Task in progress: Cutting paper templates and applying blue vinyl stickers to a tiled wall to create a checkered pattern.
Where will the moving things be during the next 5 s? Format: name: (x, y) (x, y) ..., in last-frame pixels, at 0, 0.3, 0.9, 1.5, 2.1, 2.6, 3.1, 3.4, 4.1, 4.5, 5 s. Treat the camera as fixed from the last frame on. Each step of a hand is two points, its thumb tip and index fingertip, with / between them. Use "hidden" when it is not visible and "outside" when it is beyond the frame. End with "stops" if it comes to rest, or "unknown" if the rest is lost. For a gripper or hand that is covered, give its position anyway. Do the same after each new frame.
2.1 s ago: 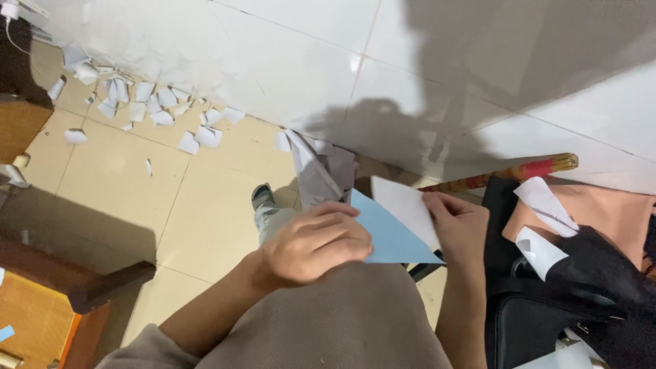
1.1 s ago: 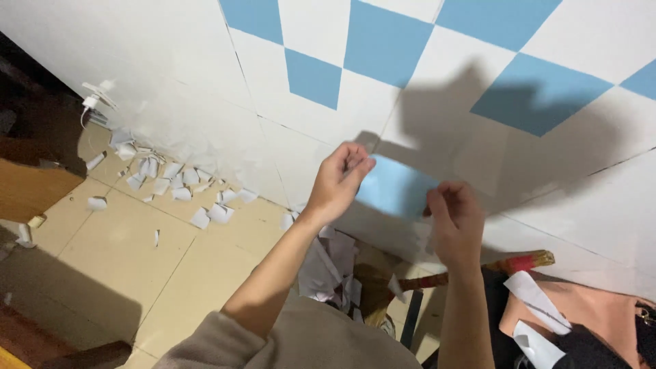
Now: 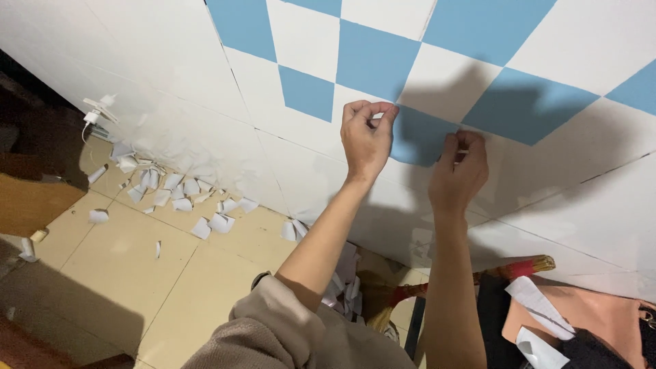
left hand: (392, 109)/(389, 109) (393, 110)/(389, 110) (393, 109)/(389, 110) (392, 108)/(389, 110) (391, 107)/(375, 117) (393, 108)/(375, 118) (393, 110)/(378, 124) (389, 118)/(374, 133) (381, 146)/(375, 156) (383, 148)/(378, 152) (383, 145)/(389, 147)
right hand: (458, 136)/(453, 139) (460, 136)/(455, 138) (460, 133)/(454, 136) (457, 132)/(453, 136) (459, 127)/(461, 138) (457, 122)/(458, 142) (446, 136)/(453, 149) (442, 138)/(446, 153) (426, 143)/(433, 153) (425, 149)/(421, 165) (426, 148)/(426, 164)

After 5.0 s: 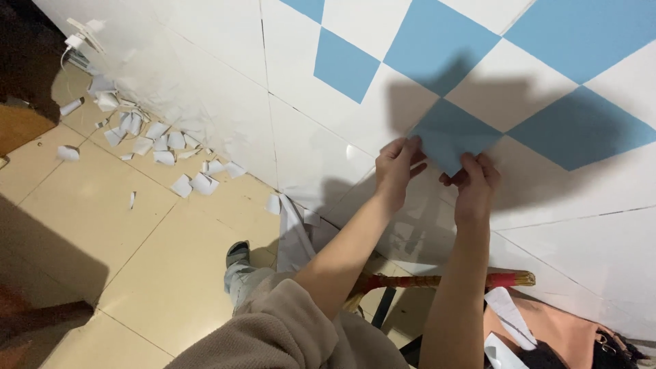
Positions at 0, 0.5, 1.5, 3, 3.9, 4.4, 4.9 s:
left hand: (417, 139)/(420, 143) (407, 147)/(412, 152) (408, 143)/(414, 148) (410, 138)/(417, 145) (440, 145)/(445, 123) (437, 159)/(442, 128) (418, 184)/(427, 148)
right hand: (463, 152)/(460, 168) (465, 153)/(457, 171) (411, 151)/(430, 116) (414, 156)/(417, 128) (448, 160)/(488, 133) (462, 156)/(499, 147) (459, 164)/(483, 171)

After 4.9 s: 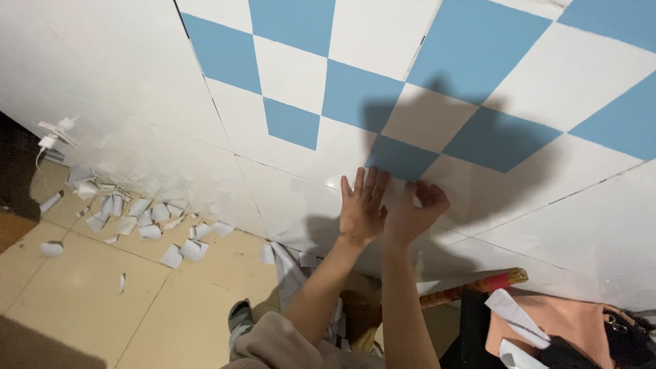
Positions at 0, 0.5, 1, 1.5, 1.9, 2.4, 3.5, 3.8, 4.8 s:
blue vinyl sticker: (403, 159) (400, 158) (402, 157) (413, 163) (426, 169) (411, 157) (402, 156) stops
left hand: (385, 208)/(384, 174) (377, 211)/(381, 175) (393, 185)/(397, 167) (418, 153)/(427, 150) (440, 153)/(437, 154) (442, 162)/(442, 156) (420, 182)/(426, 156) (418, 183)/(429, 156) (423, 187)/(438, 156)
right hand: (411, 185)/(433, 186) (410, 178)/(415, 180) (419, 167)/(423, 195) (440, 176)/(439, 180) (445, 165)/(448, 159) (445, 162)/(444, 163) (437, 159)/(438, 162) (442, 159)/(457, 170) (452, 176)/(454, 154)

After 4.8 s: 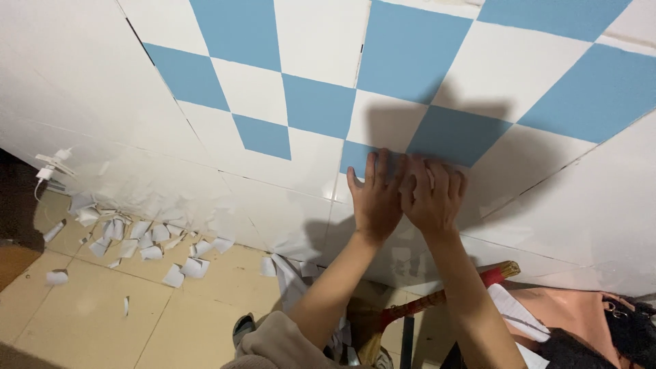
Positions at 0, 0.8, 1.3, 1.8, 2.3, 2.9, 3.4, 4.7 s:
blue vinyl sticker: (370, 163) (371, 162) (371, 162) (371, 164) (369, 163) (362, 169) (364, 189) (377, 171)
left hand: (396, 187)/(404, 156) (361, 201)/(356, 168) (345, 181)/(337, 164) (343, 192)/(337, 179) (334, 176)/(328, 165) (339, 172)/(336, 155) (350, 185)/(350, 172) (349, 161)/(350, 169)
right hand: (416, 175)/(413, 153) (400, 175)/(406, 156) (397, 166)/(406, 161) (381, 193)/(397, 185) (386, 185)/(383, 192) (375, 196)/(381, 204) (380, 207)/(388, 214) (413, 165)/(405, 203)

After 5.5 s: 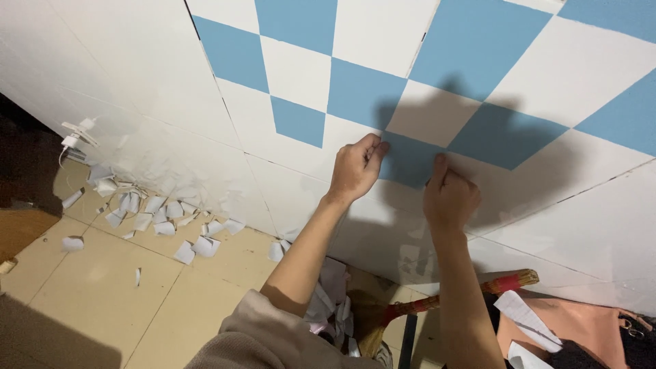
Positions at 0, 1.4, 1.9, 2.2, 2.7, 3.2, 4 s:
left hand: (381, 148)/(383, 157) (378, 146)/(381, 157) (377, 143)/(382, 155) (375, 140)/(381, 156) (378, 145)/(375, 160) (374, 159)/(373, 162) (368, 165)/(362, 173)
right hand: (446, 157)/(430, 190) (444, 154)/(432, 191) (433, 151)/(430, 189) (433, 150)/(428, 190) (421, 155)/(422, 182) (420, 161)/(422, 181) (420, 169)/(429, 183)

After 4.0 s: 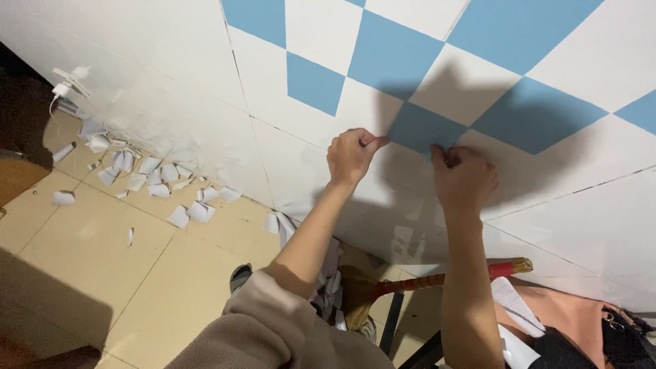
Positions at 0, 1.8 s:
left hand: (383, 141)/(375, 148) (429, 156)/(468, 136)
right hand: (437, 149)/(444, 165) (368, 329)/(381, 306)

